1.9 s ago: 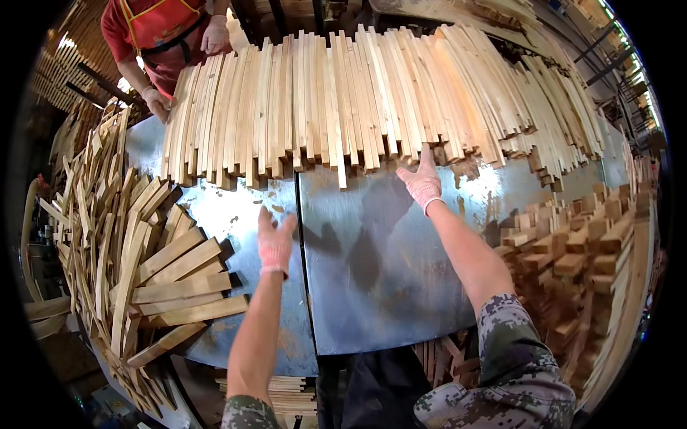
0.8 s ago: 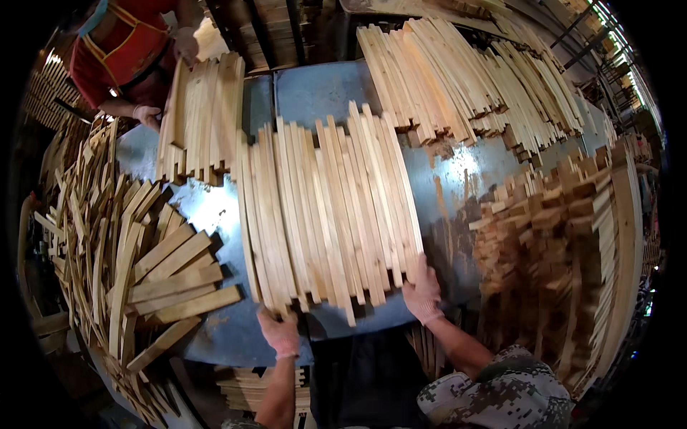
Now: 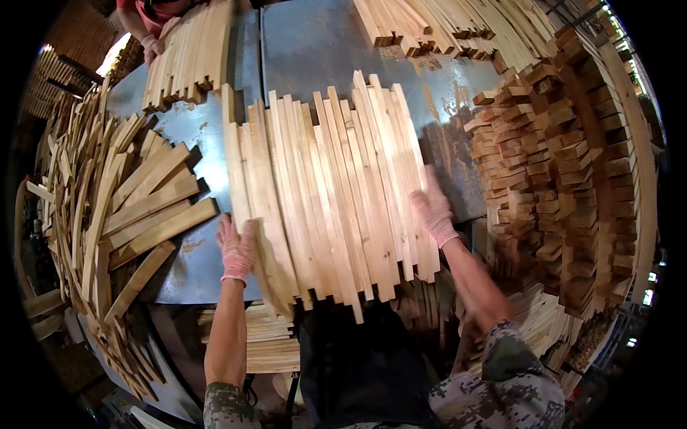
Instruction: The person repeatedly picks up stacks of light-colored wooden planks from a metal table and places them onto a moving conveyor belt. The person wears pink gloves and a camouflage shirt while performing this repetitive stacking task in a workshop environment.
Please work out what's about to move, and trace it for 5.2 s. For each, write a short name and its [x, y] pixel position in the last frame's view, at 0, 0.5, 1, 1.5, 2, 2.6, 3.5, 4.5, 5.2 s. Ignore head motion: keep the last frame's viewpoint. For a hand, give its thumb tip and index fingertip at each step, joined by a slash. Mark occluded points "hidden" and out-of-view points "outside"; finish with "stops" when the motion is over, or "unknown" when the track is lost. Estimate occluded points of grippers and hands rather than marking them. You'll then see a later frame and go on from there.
wide bundle of pale wooden planks: [330, 195] [341, 217] [339, 239] [253, 310] outside outside outside outside outside
left hand: [246, 227]/[227, 214] [278, 255]/[269, 236] [291, 286]/[275, 259] [270, 390]/[235, 369] outside outside outside outside outside
right hand: [414, 193]/[428, 166] [421, 226]/[422, 208] [437, 232]/[421, 214] [363, 266]/[338, 234] outside/[259, 421] outside outside outside outside

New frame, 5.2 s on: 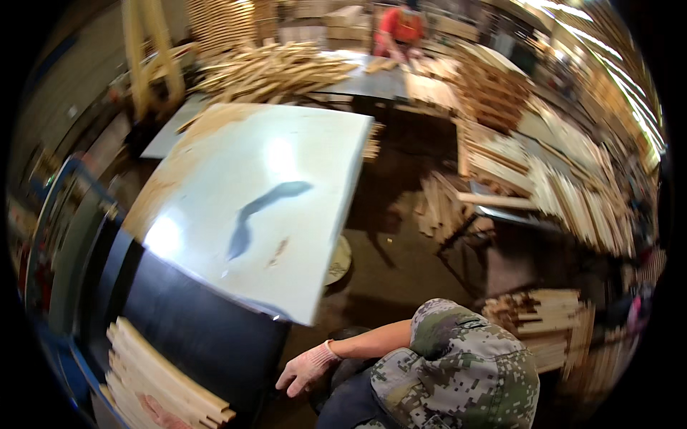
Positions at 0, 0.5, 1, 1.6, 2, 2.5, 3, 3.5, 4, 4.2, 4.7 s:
wide bundle of knotty pale wooden planks: [499, 166] [499, 166] [499, 166] [499, 166] [498, 158] [491, 161] [490, 165] [491, 159] [480, 175] [480, 172] [471, 170]
single long pale wooden plank: [496, 201] [496, 201] [496, 201] [492, 208] [501, 194] [505, 185] [504, 185] [505, 172] [490, 197] [489, 196] [467, 200]
left hand: [140, 395]/[134, 391] [364, 276]/[363, 270] [371, 302]/[368, 307] [424, 173]/[422, 177] [472, 160]/[469, 154] [481, 175]/[478, 176] [488, 172]/[502, 166] [489, 162]/[498, 158] [486, 138]/[479, 130] [486, 134]/[480, 127] [481, 134]/[475, 127]
right hand: [290, 394]/[296, 393] [421, 296]/[421, 302] [466, 256]/[472, 262] [482, 214]/[483, 223] [488, 196]/[487, 203] [493, 187]/[493, 196] [493, 188]/[496, 200] [495, 172]/[495, 187] [493, 189]/[505, 202] [491, 187]/[504, 198] [488, 178]/[498, 192]

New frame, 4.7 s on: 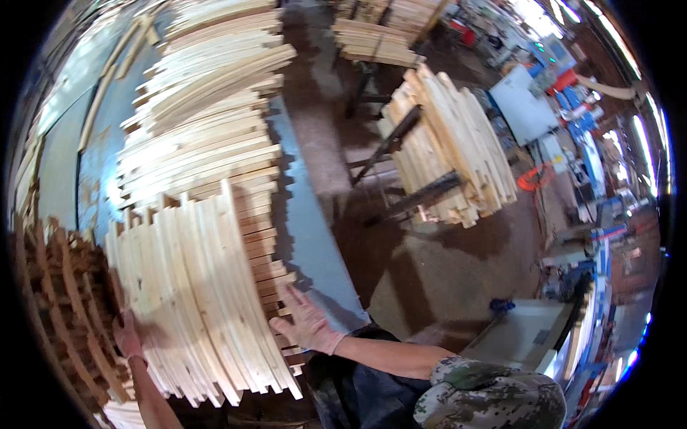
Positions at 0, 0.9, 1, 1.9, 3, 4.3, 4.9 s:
wide bundle of knotty pale wooden planks: [193, 300] [246, 294] [250, 295] [285, 313] [471, 413] [522, 375] [523, 373]
single long pale wooden plank: [255, 295] [280, 295] [281, 296] [349, 294] outside [561, 402] hidden
left hand: [127, 312]/[117, 317] [187, 329]/[172, 325] [191, 334]/[167, 324] [260, 397]/[230, 383] [537, 394]/[527, 396] [552, 377]/[555, 378] [554, 383]/[555, 382]
right hand: [276, 322]/[283, 282] [323, 282]/[319, 263] [327, 271]/[319, 262] [353, 260]/[358, 257] outside [547, 400]/[532, 415] [546, 400]/[538, 419]

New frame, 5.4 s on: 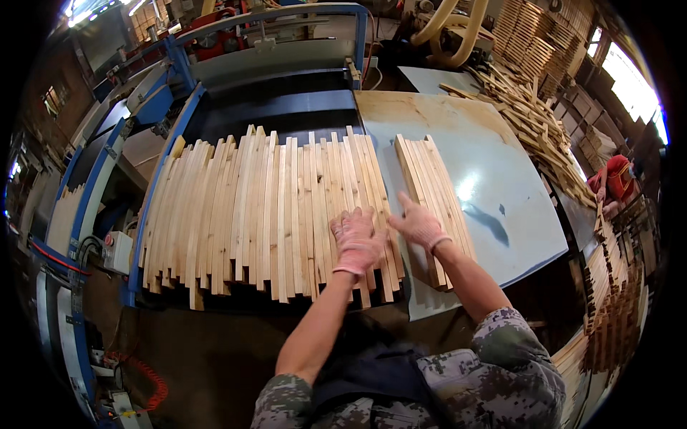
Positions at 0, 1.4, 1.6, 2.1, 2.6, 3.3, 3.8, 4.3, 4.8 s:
wide bundle of knotty pale wooden planks: [327, 214] [278, 122] stops
narrow bundle of pale wooden planks: [433, 206] [435, 220] [438, 212] [433, 207] [440, 196] hidden hidden hidden hidden
left hand: [382, 229]/[367, 210] [123, 260]/[106, 248] [135, 273]/[136, 261] [255, 355]/[253, 354] [272, 382]/[278, 392] [310, 394]/[317, 398] [330, 394]/[329, 391] [338, 396]/[335, 393] [334, 400]/[336, 400]
right hand: [391, 221]/[406, 197] [433, 283]/[446, 259] [432, 277]/[450, 254] [418, 243]/[443, 213] [431, 227]/[447, 199] [392, 226]/[400, 195] [366, 220]/[367, 189] unknown

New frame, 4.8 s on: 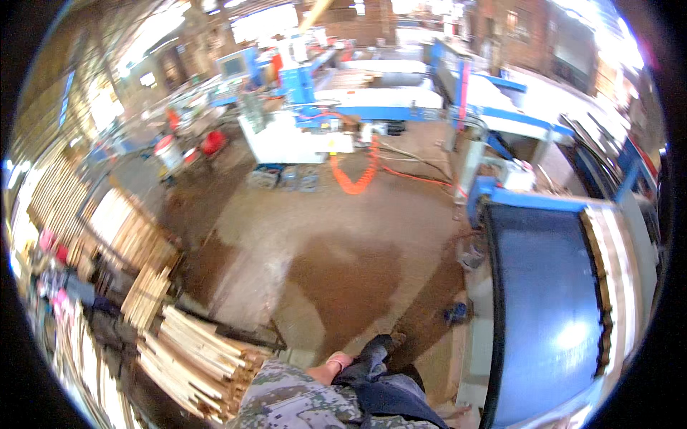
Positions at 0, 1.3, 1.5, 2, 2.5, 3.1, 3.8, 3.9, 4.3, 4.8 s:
narrow bundle of pale wooden planks: hidden outside outside outside outside outside [585, 343] [584, 295] [562, 212] [555, 220]
left hand: [356, 356]/[352, 357] [363, 351]/[356, 351] [363, 352]/[356, 352] [366, 341]/[357, 342] [471, 293]/[467, 307] [528, 383]/[529, 386] [542, 367]/[557, 344] [549, 318]/[556, 295] [535, 246]/[544, 222] [531, 236]/[538, 220]

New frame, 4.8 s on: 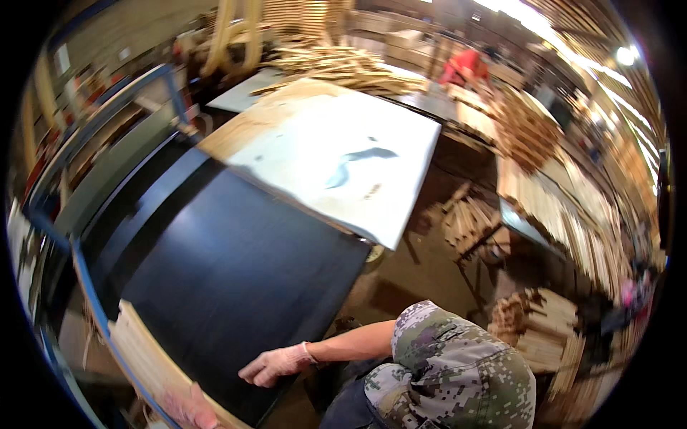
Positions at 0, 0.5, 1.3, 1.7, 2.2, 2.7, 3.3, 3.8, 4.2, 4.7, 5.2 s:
narrow bundle of pale wooden planks: [161, 375] [185, 319] hidden hidden hidden hidden hidden hidden hidden hidden hidden
left hand: [194, 387]/[171, 387] [320, 322]/[314, 311] [406, 304]/[400, 307] [426, 239]/[424, 240] [479, 207]/[477, 207] [497, 197]/[493, 197] [499, 183]/[493, 187] [505, 180]/[495, 183] [503, 193]/[495, 198] [499, 202]/[493, 208] [505, 184]/[499, 188]
right hand: [256, 385]/[258, 384] [423, 334]/[423, 336] [462, 330]/[459, 338] [495, 285]/[494, 291] [529, 239]/[535, 246] [544, 243]/[551, 246] [548, 227]/[551, 229] [547, 219]/[549, 221] [543, 234]/[543, 238] [534, 251]/[533, 253] [541, 229]/[540, 232]

